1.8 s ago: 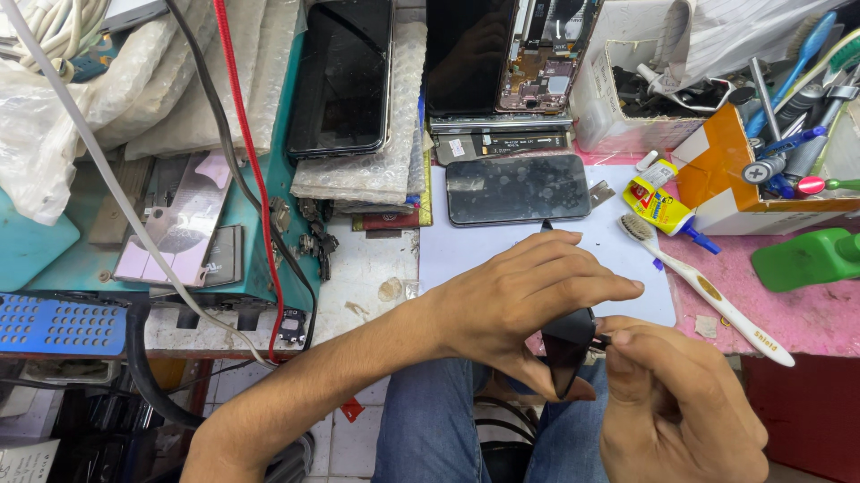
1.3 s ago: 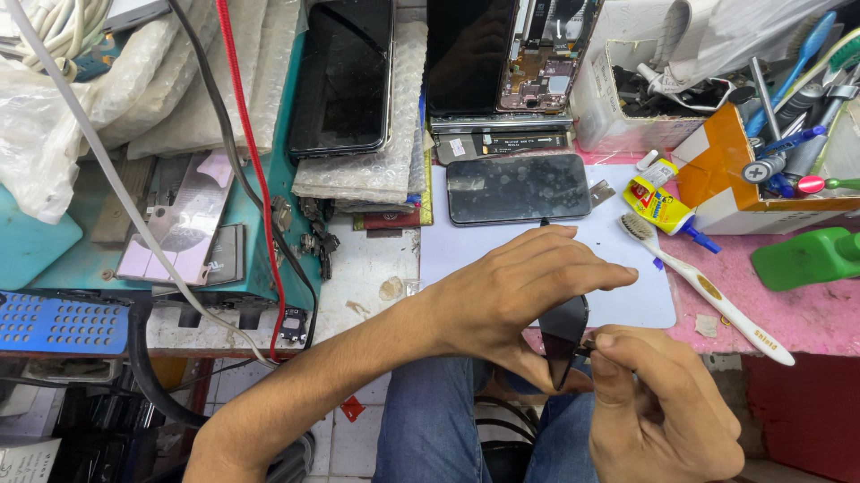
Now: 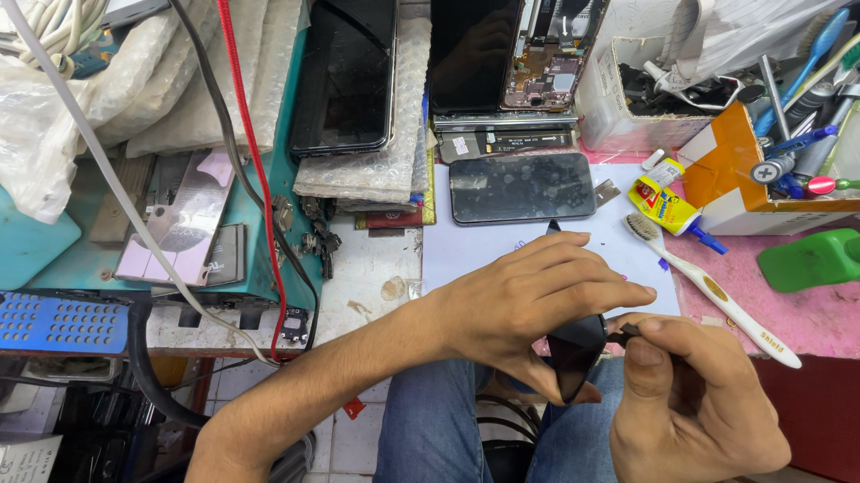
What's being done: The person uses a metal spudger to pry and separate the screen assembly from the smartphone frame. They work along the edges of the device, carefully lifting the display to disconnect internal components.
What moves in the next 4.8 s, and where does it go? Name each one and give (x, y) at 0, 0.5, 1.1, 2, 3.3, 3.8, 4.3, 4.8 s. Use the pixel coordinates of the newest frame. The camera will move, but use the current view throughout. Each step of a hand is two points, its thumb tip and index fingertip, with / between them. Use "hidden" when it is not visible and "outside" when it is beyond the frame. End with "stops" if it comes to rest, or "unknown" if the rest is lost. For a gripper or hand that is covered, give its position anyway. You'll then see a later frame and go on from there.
black smartphone screen assembly: (574, 339) (573, 335) (570, 325) (572, 317) stops
thin metal spudger blade: (625, 334) (617, 335) (601, 345) (609, 320) (607, 329) (612, 324) (603, 327) (612, 326)
left hand: (575, 412)/(634, 296) (582, 395)/(632, 288) (580, 381)/(633, 274) (577, 380)/(635, 264) (579, 380)/(634, 263) (585, 383)/(638, 262) (595, 379)/(629, 264) (596, 377)/(632, 261)
right hand: (637, 332)/(651, 326) (627, 334)/(647, 328) (615, 334)/(627, 332) (621, 310)/(636, 314) (616, 319)/(637, 318) (617, 322)/(635, 316) (602, 334)/(621, 324) (614, 326)/(636, 319)

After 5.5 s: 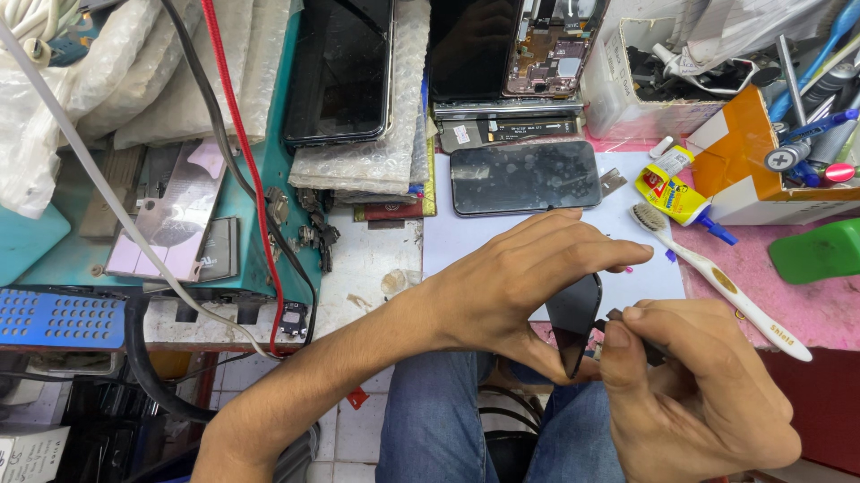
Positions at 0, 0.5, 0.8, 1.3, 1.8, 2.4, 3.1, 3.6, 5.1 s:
black smartphone screen assembly: (572, 309) (572, 304) (567, 301) (566, 298) (566, 297) (553, 298) (550, 301) (551, 304) (556, 309)
thin metal spudger blade: (619, 326) (614, 329) (598, 358) (594, 359) (591, 362) (613, 360) (588, 326) (588, 333) (609, 340)
left hand: (582, 367)/(646, 252) (592, 359)/(633, 249) (585, 367)/(629, 247) (580, 362)/(623, 244) (578, 364)/(625, 241) (585, 390)/(616, 214) (580, 384)/(611, 252) (578, 389)/(615, 258) (582, 394)/(621, 266)
right hand: (611, 316)/(639, 308) (607, 319)/(635, 310) (588, 338)/(617, 334) (585, 346)/(613, 339) (581, 355)/(610, 349) (617, 369)/(642, 348) (596, 324)/(611, 308) (594, 337)/(606, 320) (618, 339)/(629, 322)

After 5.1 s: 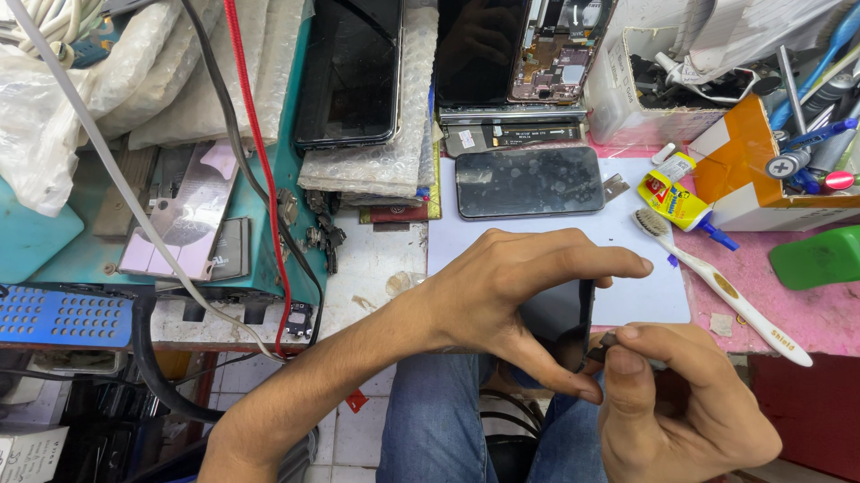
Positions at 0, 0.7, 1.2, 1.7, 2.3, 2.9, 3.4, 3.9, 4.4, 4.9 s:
thin metal spudger blade: (613, 345) (593, 368) (590, 381) (638, 373) (618, 423) (628, 419) (646, 374) (622, 321) (607, 329) (607, 330)
left hand: (586, 398)/(625, 272) (583, 401)/(625, 283) (578, 407)/(629, 292) (585, 406)/(628, 281) (580, 400)/(627, 276) (591, 392)/(627, 267) (595, 387)/(635, 259) (592, 380)/(632, 265) (595, 382)/(632, 274) (595, 383)/(635, 274)
right hand: (621, 344)/(632, 327) (604, 366)/(619, 353) (599, 375)/(611, 366) (662, 387)/(662, 376) (590, 374)/(612, 382) (609, 397)/(623, 399) (639, 388)/(683, 362) (623, 333)/(635, 308) (626, 339)/(634, 318) (627, 341)/(634, 323)

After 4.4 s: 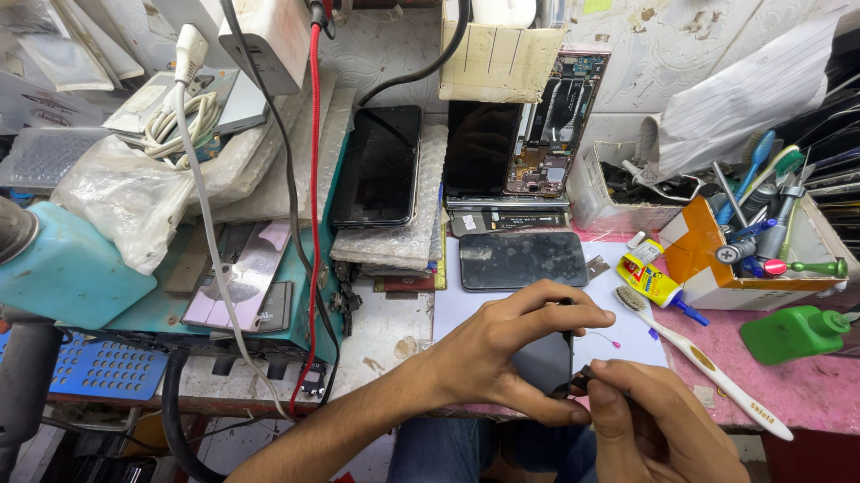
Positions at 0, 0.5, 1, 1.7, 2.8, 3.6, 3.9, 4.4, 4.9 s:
thin metal spudger blade: (585, 377) (584, 378) (578, 383) (589, 381) (563, 400) (594, 415) (602, 425) (609, 405) (611, 404)
left hand: (575, 421)/(596, 327) (576, 421)/(598, 327) (572, 424)/(599, 338) (574, 420)/(598, 334) (567, 428)/(597, 345) (571, 429)/(572, 313) (574, 422)/(576, 317) (578, 413)/(582, 321) (579, 413)/(578, 324)
right hand: (600, 386)/(605, 368) (600, 387)/(605, 372) (591, 385)/(595, 376) (600, 383)/(604, 368) (571, 393)/(573, 383) (574, 397)/(588, 382) (586, 390)/(591, 386) (591, 390)/(591, 391) (605, 390)/(598, 390)

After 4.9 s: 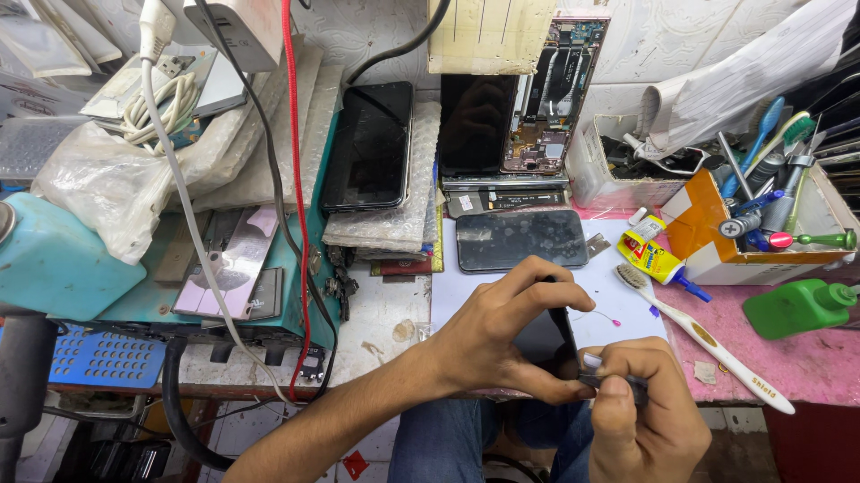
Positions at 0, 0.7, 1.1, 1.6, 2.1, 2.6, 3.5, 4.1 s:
black smartphone screen assembly: (548, 341) (539, 336) (555, 374) (554, 367) stops
thin metal spudger blade: (614, 386) (624, 338) (595, 292) (598, 284) (586, 277) (578, 272) (576, 273) (572, 281)
left hand: (581, 396)/(580, 305) (578, 378)/(575, 297) (591, 345)/(585, 303) (588, 328)/(596, 288) (580, 318)/(583, 286) (583, 320)/(558, 308) (582, 322)/(558, 302) (577, 319)/(578, 281)
right hand: (608, 373)/(601, 372) (649, 345)/(633, 338) (597, 296)/(604, 270) (596, 286)/(594, 271) (585, 272)/(582, 258) (576, 265)/(568, 255) (575, 265)/(566, 257) (572, 273)/(564, 266)

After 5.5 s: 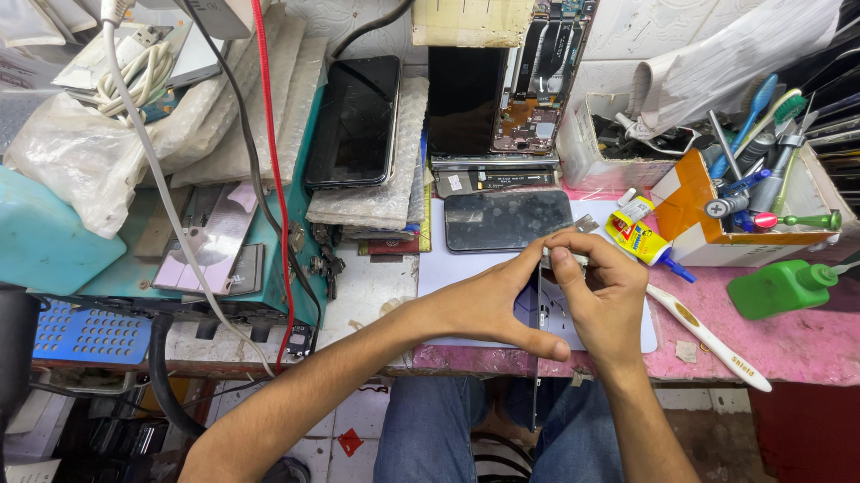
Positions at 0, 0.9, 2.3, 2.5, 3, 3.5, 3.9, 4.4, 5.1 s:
black smartphone screen assembly: (535, 335) (531, 335) (546, 303) (552, 293) (538, 302) (543, 311) stops
thin metal spudger blade: (564, 259) (571, 260) (594, 201) (598, 217) (576, 245) (569, 245) (567, 249) (568, 256) (580, 254)
left hand: (559, 358)/(564, 233) (560, 357)/(561, 260) (567, 343)/(564, 204) (569, 342)/(565, 205) (561, 339)/(547, 208) (564, 362)/(555, 223) (563, 364)/(557, 227) (564, 362)/(562, 230) (566, 355)/(563, 230)
right hand: (554, 251)/(548, 241) (566, 256)/(563, 245) (591, 199)/(586, 181) (596, 210)/(588, 196) (577, 233)/(577, 220) (580, 241)/(574, 231) (580, 244)/(574, 237) (572, 250)/(567, 244) (588, 246)/(581, 240)

